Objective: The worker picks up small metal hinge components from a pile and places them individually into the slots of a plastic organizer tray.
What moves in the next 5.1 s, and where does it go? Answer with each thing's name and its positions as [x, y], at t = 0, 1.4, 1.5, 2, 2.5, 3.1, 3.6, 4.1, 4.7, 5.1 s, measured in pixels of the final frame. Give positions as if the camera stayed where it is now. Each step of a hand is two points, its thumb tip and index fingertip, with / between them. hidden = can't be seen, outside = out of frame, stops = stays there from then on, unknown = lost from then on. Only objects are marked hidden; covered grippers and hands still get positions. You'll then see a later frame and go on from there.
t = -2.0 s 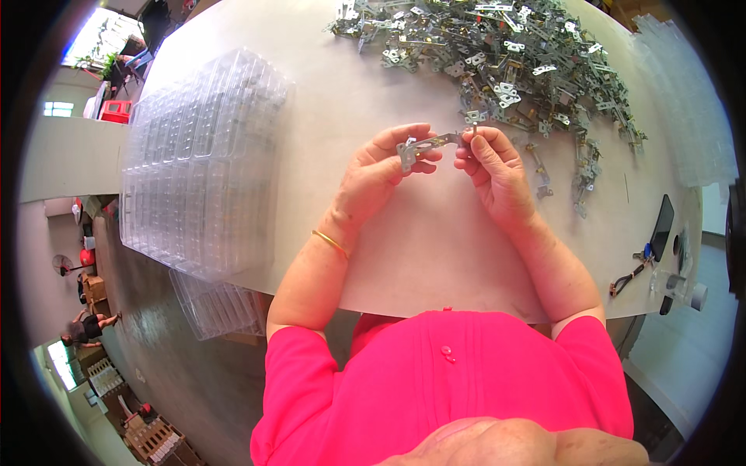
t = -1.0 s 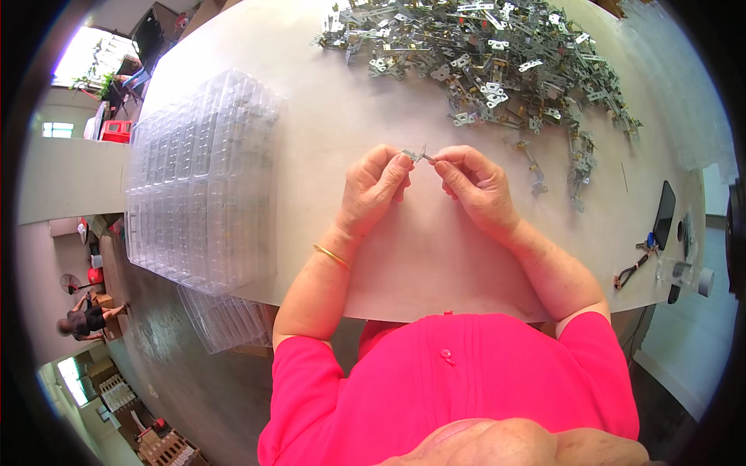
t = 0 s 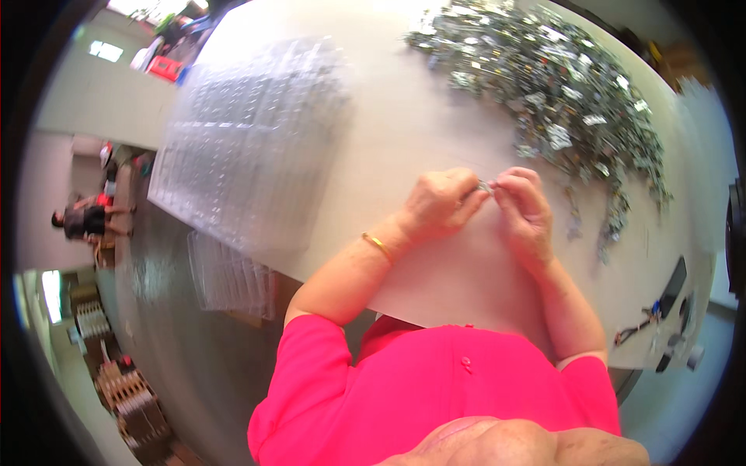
silver metal hinge: [483, 186] outside outside [348, 224] [448, 193] [468, 188] [475, 197] [470, 191] [476, 169] [477, 168]
thin metal pin tool: [493, 186] hidden hidden [490, 168] [482, 178] [476, 181] [481, 181] [486, 181] [503, 169] [487, 174]
left hand: [481, 195]/[471, 191] outside outside/[187, 465] [325, 190]/[355, 215] [445, 165]/[453, 189] [463, 182]/[460, 200] [489, 201]/[477, 199] [478, 197]/[468, 193] [467, 178]/[463, 171] [469, 180]/[466, 166]
right hand: [496, 193]/[495, 184] [497, 144]/[494, 132] [511, 144]/[504, 135] [498, 180]/[489, 172] [492, 190]/[483, 188] [488, 193]/[482, 187] [495, 190]/[487, 182] [494, 190]/[489, 182] [508, 180]/[502, 170] [492, 186]/[487, 181]

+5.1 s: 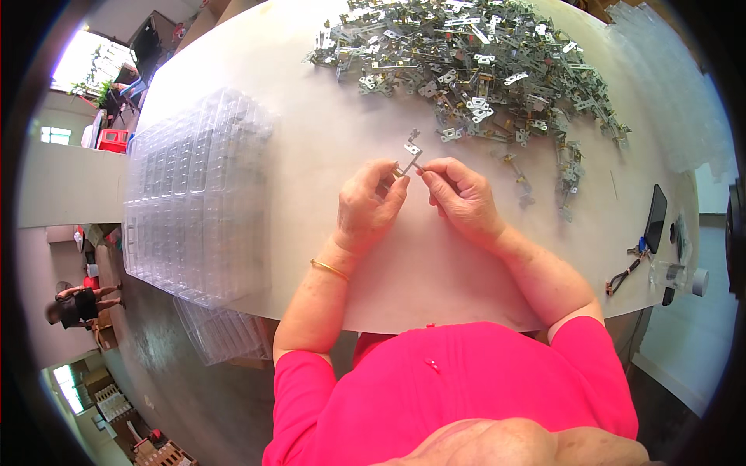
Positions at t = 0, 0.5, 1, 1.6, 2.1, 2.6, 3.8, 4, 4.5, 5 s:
silver metal hinge: [408, 164] [410, 167] [399, 158] [390, 158] [385, 158] [374, 155] [379, 149] [372, 145] [233, 158] [120, 172]
thin metal pin tool: [418, 168] [420, 166] [414, 171] [414, 172] [415, 172] [415, 172] [426, 166] [427, 161] [431, 156] [433, 165]
left hand: [403, 178]/[396, 165] [405, 180]/[398, 165] [394, 171]/[386, 164] [388, 167]/[380, 166] [386, 165]/[375, 158] [375, 162]/[365, 166] [380, 159]/[370, 156] [377, 157]/[366, 156] [235, 184]/[221, 182] [121, 176]/[119, 185]
right hand: [427, 178]/[421, 174] [428, 181]/[421, 175] [426, 183]/[420, 177] [427, 182]/[420, 178] [427, 182]/[420, 178] [427, 183]/[420, 179] [436, 175]/[429, 171] [436, 171]/[429, 168] [441, 164]/[433, 164] [442, 173]/[435, 170]

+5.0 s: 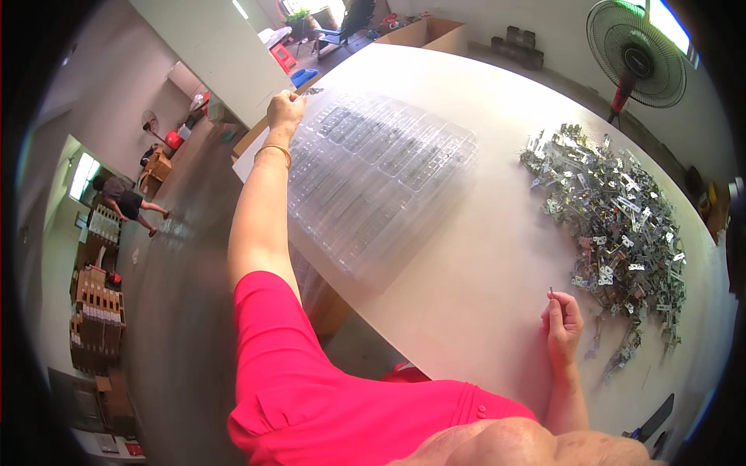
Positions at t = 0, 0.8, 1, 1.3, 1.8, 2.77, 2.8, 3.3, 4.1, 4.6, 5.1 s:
silver metal hinge: [308, 93] [323, 102] hidden hidden hidden hidden hidden hidden hidden hidden hidden
silver metal hinge: hidden hidden hidden hidden hidden hidden hidden hidden hidden [552, 260] [538, 280]
thin metal pin tool: [551, 291] [548, 299] [546, 297] [547, 299] [533, 291] [516, 301] [516, 300] [518, 298] [517, 298] [551, 286] [559, 283]
left hand: [306, 97]/[298, 102] [321, 104]/[315, 105] [321, 104]/[315, 105] [321, 98]/[316, 101] [431, 165]/[430, 157] [564, 203]/[569, 203] [565, 203]/[569, 203] [572, 212]/[573, 214] [577, 200]/[579, 205] [556, 254]/[557, 250] [533, 284]/[540, 281]
right hand: [553, 301]/[549, 296] [551, 307]/[548, 302] [548, 307]/[546, 301] [548, 309]/[547, 303] [537, 302]/[536, 296] [522, 309]/[522, 304] [522, 309]/[522, 304] [525, 305]/[525, 302] [523, 305]/[523, 301] [554, 295]/[548, 289] [563, 293]/[556, 287]

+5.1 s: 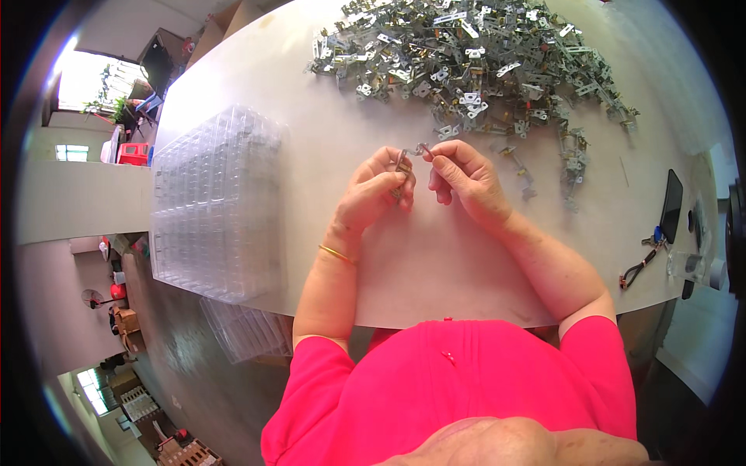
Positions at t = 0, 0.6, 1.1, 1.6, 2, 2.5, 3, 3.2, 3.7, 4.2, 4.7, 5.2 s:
silver metal hinge: [402, 167] [397, 159] [413, 163] [426, 173] [393, 149] [402, 153] [416, 167] [422, 167] [420, 174] [407, 172] [403, 156] [404, 161]
thin metal pin tool: [427, 151] [423, 157] [421, 162] [452, 145] [430, 156] [424, 154] [424, 157] [424, 156] [442, 161] [436, 164] [428, 164] [420, 165]
left hand: [401, 174]/[408, 164] [390, 175]/[399, 162] [412, 171]/[404, 169] [429, 177]/[417, 174] [384, 147]/[392, 157] [390, 151]/[395, 162] [412, 166]/[408, 170] [414, 169]/[409, 173] [413, 169]/[411, 175] [381, 148]/[420, 165] [391, 156]/[411, 144] [402, 163]/[408, 177]
right hand: [439, 158]/[428, 158] [434, 167]/[428, 152] [428, 174]/[420, 167] [454, 158]/[450, 152] [436, 164]/[430, 159] [434, 169]/[427, 166] [438, 168]/[429, 158] [442, 170]/[428, 161] [442, 167]/[443, 165] [435, 176]/[436, 171] [441, 157]/[436, 155] [431, 174]/[425, 172]

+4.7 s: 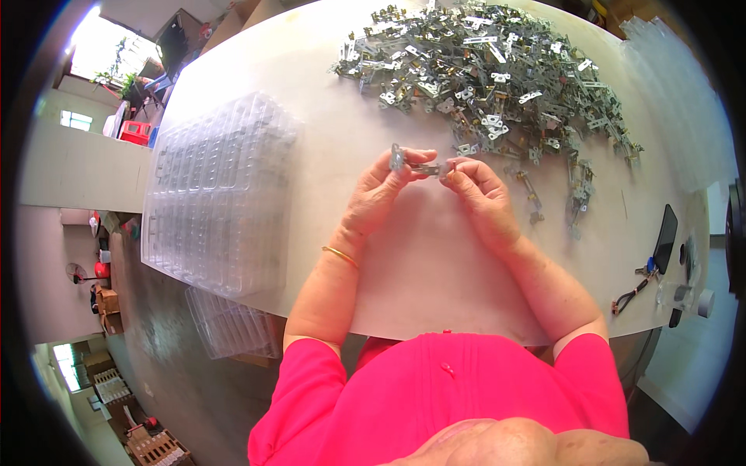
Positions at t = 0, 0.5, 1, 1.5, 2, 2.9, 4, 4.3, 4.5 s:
silver metal hinge: [420, 168] [420, 172] [415, 172] [422, 183] [416, 173] [417, 178] [429, 196] [422, 186] [421, 188]
left hand: [409, 166]/[429, 156] [417, 174]/[421, 189] [420, 178]/[420, 184] [430, 189]/[421, 190] [423, 179]/[420, 185] [422, 187]/[415, 189] [434, 199]/[428, 198] [428, 191]/[422, 189] [424, 190]/[420, 186]
right hand: [456, 173]/[450, 170] [445, 188]/[439, 186] [446, 188]/[439, 188] [441, 195]/[438, 183] [452, 181]/[450, 175] unknown

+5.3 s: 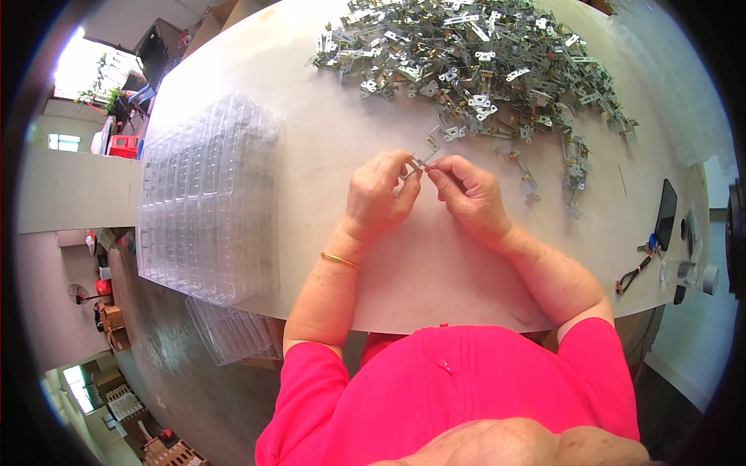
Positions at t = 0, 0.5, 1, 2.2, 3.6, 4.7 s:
silver metal hinge: [423, 158] [402, 148] [389, 147] [133, 225] hidden hidden
thin metal pin tool: [423, 167] [427, 163] [434, 161] [437, 151] [429, 162] [429, 229]
left hand: [414, 172]/[410, 158] [399, 160]/[392, 153] [392, 154]/[380, 149] [137, 236]/[135, 236] [135, 228]/[134, 228] [490, 149]/[493, 145]
right hand: [434, 173]/[431, 171] [435, 174]/[434, 174] [442, 170]/[438, 169] [444, 161]/[440, 163] [438, 169]/[435, 169] [403, 217]/[395, 212]

